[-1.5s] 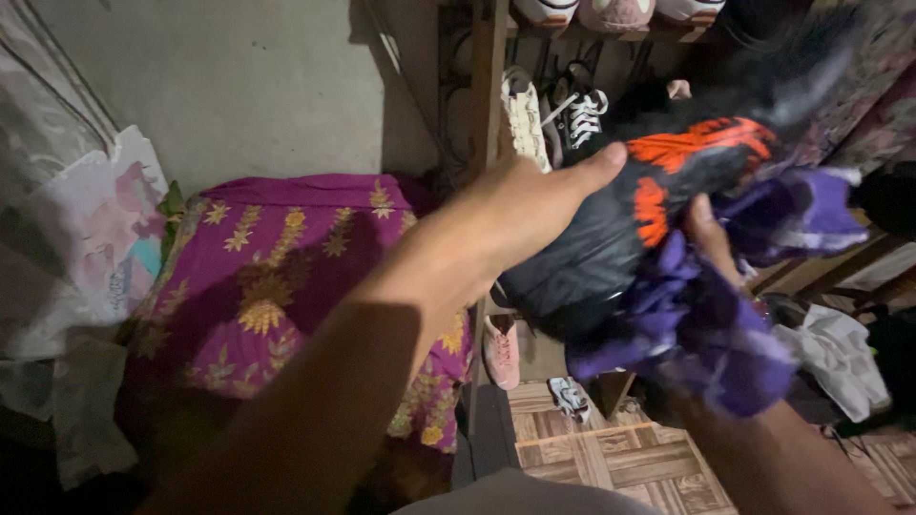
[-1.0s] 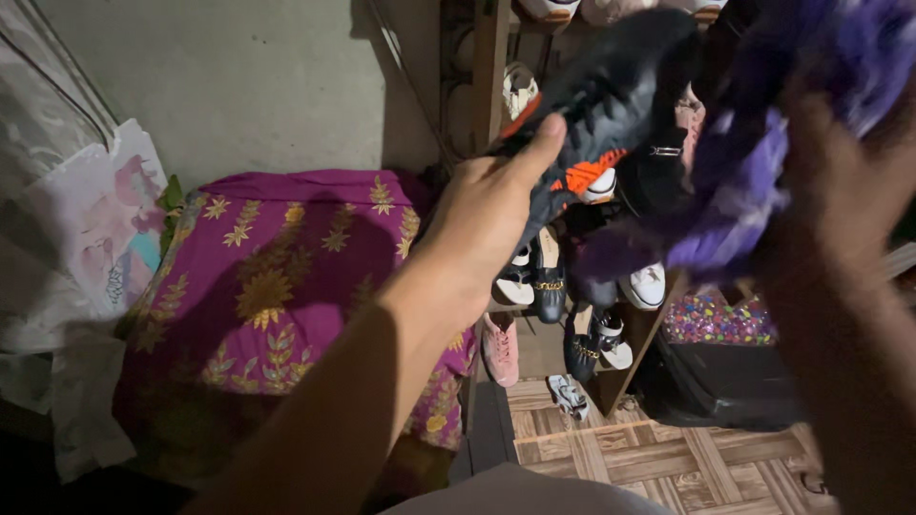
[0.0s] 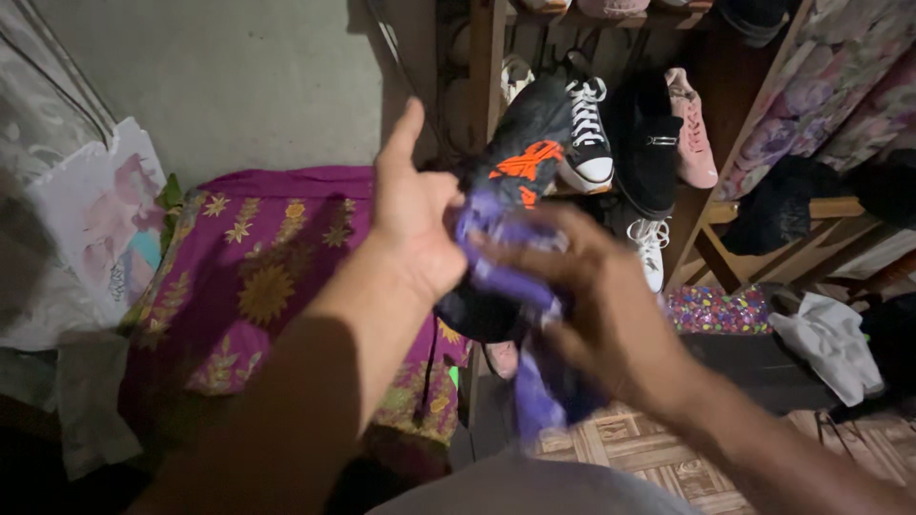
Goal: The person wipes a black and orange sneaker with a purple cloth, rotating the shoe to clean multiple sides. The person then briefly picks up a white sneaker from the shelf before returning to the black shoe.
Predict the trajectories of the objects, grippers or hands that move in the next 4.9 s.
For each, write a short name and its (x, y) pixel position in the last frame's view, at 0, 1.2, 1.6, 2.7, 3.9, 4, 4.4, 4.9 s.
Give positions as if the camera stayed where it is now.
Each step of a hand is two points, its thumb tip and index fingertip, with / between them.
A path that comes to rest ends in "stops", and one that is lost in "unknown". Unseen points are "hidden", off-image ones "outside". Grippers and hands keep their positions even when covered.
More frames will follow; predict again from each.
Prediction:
black and orange sneaker: (515, 186) (540, 191) (572, 181) (640, 221) (633, 190) (655, 181) (700, 157) (700, 213)
purple patterned cloth: (522, 293) (581, 229) (684, 181) (746, 229) (747, 199) (790, 179) (779, 268) (764, 346)
left hand: (409, 95)/(504, 165) (566, 171)/(584, 170) (596, 152)/(619, 161) (726, 282)/(681, 281) (751, 271)/(730, 247) (741, 252)/(693, 258) (769, 184)/(714, 211) (716, 163)/(723, 170)
right hand: (561, 317)/(493, 260) (579, 190)/(591, 138) (685, 140)/(714, 101) (753, 202)/(765, 170) (739, 251)/(739, 197) (792, 207)/(789, 170) (797, 194)/(802, 173) (747, 295)/(739, 255)

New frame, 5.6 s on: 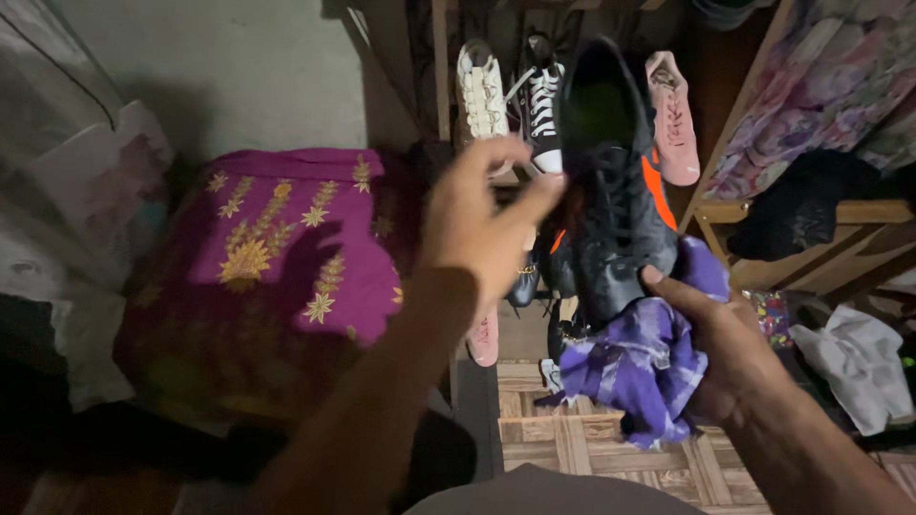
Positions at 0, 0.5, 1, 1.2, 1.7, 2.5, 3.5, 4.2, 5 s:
black and orange sneaker: (613, 186) (668, 176) (674, 194) (688, 216) (622, 242) (621, 219) (661, 306) (644, 307) (427, 215)
purple patterned cloth: (647, 358) (673, 341) (672, 355) (700, 368) (629, 395) (635, 392) (701, 474) (792, 408) (523, 196)
left hand: (544, 192)/(516, 170) (575, 225)/(553, 202) (556, 241)/(556, 252) (468, 145)/(476, 130) (621, 112)/(625, 99) (595, 174)/(554, 142) (657, 251)/(650, 227) (647, 347)/(636, 306) (478, 234)/(478, 252)
right hand: (652, 276)/(641, 273) (689, 263)/(686, 264) (697, 287)/(706, 286) (709, 299)/(729, 303) (650, 313)/(645, 299) (653, 309)/(649, 291) (704, 391)/(708, 367) (727, 329)/(732, 301) (508, 151)/(530, 127)

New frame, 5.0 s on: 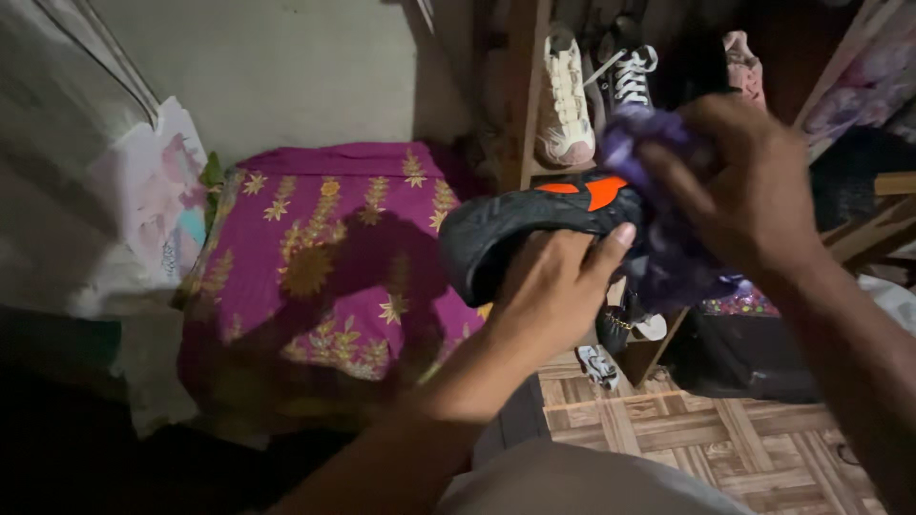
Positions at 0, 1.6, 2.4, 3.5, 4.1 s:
black and orange sneaker: (551, 222) (607, 170) (735, 102) (798, 94) (804, 119)
purple patterned cloth: (661, 200) (691, 143) (790, 163) (783, 303) (808, 275)
left hand: (617, 240)/(601, 256) (505, 102)/(588, 76) (630, 70)/(729, 45) outside/(775, 263) (858, 216)/(773, 212)
right hand: (648, 155)/(669, 131) (637, 53)/(654, 24) (701, 272)/(776, 106) (833, 221)/(786, 185) (829, 206)/(803, 167)

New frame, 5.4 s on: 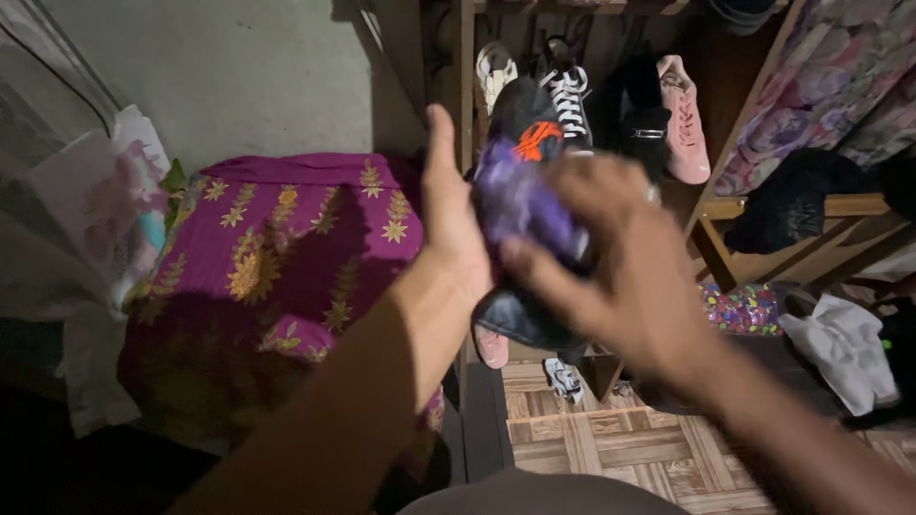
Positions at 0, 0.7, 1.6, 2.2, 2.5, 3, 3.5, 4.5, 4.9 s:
black and orange sneaker: (532, 186) (564, 241) (509, 212) (487, 258) (466, 290) (485, 329) (686, 345) (597, 282) (589, 231)
purple patterned cloth: (522, 207) (585, 160) (583, 191) (564, 221) (430, 287) (560, 340) (756, 378) (739, 291) (744, 338)
left hand: (431, 92)/(551, 133) (474, 113)/(550, 124) (464, 156)/(497, 152) (506, 289)/(523, 307) (517, 400)/(520, 375) (528, 442)/(520, 373) (633, 271)/(709, 282) (729, 382)/(710, 363) (663, 354)/(612, 341)
right hand: (522, 253)/(540, 191) (574, 196)/(590, 162) (539, 184)/(538, 171) (506, 130)/(541, 97) (426, 330)/(424, 296) (514, 261)/(524, 225) (807, 242)/(798, 238) (710, 339)/(703, 266) (714, 267)/(699, 183)

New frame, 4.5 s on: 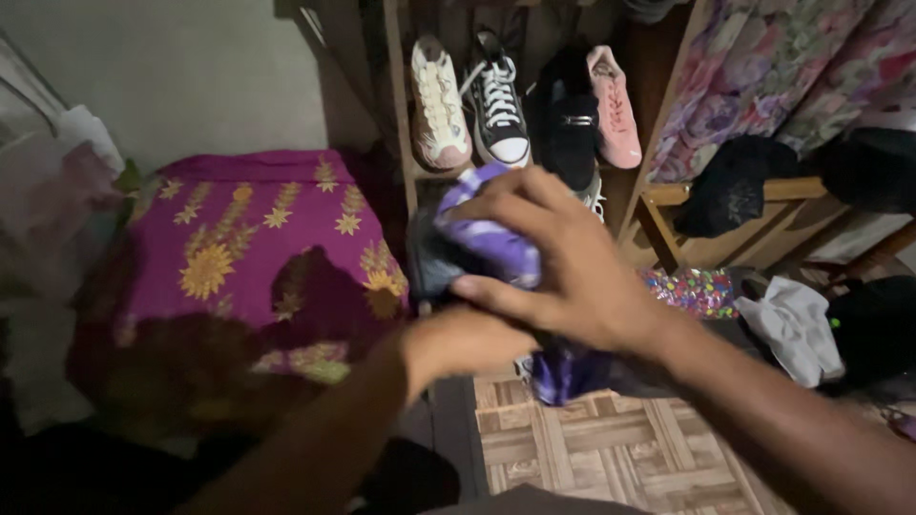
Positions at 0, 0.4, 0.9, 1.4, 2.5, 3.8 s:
black and orange sneaker: (444, 257) (418, 207) (344, 180) (260, 238) (305, 211) (337, 66)
purple patterned cloth: (501, 243) (495, 283) (379, 266) (409, 204) (392, 193) (377, 208)
left hand: (556, 338)/(555, 325) (483, 316)/(454, 311) (398, 263)/(402, 278) (262, 154)/(401, 188) (287, 126)/(383, 145) (216, 63)/(313, 51)
right hand: (475, 289)/(473, 223) (470, 222)/(440, 144) (380, 236)/(386, 179) (408, 107)/(446, 66) (391, 241)/(391, 158) (384, 239)/(389, 191)

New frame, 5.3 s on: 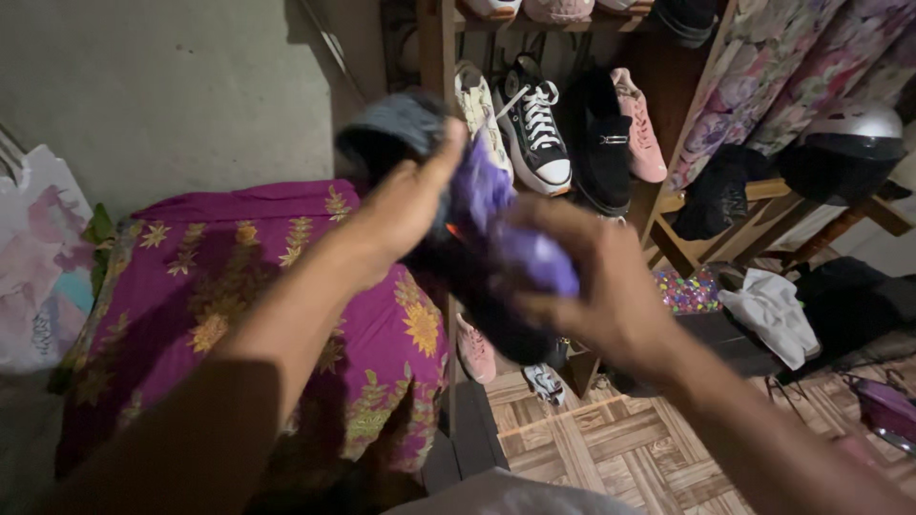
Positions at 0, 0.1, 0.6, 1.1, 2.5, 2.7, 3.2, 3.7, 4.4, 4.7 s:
black and orange sneaker: (444, 222) (423, 187) (477, 194) (464, 186) (462, 197) (459, 198) (455, 235) (474, 262) (546, 292) (548, 205)
purple patterned cloth: (508, 229) (501, 258) (566, 191) (578, 247) (608, 157) (624, 154) (568, 172) (479, 213) (608, 213) (611, 224)
left hand: (453, 127)/(441, 169) (433, 118)/(424, 161) (502, 292)/(484, 291) (536, 223)/(543, 248) (525, 269)/(519, 275) (531, 235)/(526, 245) (525, 281)/(511, 259) (539, 277)/(537, 245) (551, 223)/(568, 233) (447, 213)/(522, 178)
right hand: (514, 294)/(499, 230) (523, 328)/(514, 261) (525, 163)/(564, 115) (581, 242)/(595, 162) (575, 198)/(597, 160) (577, 188)/(600, 155) (552, 228)/(567, 185) (493, 282)/(498, 217) (619, 270)/(616, 215) (621, 317)/(616, 263)

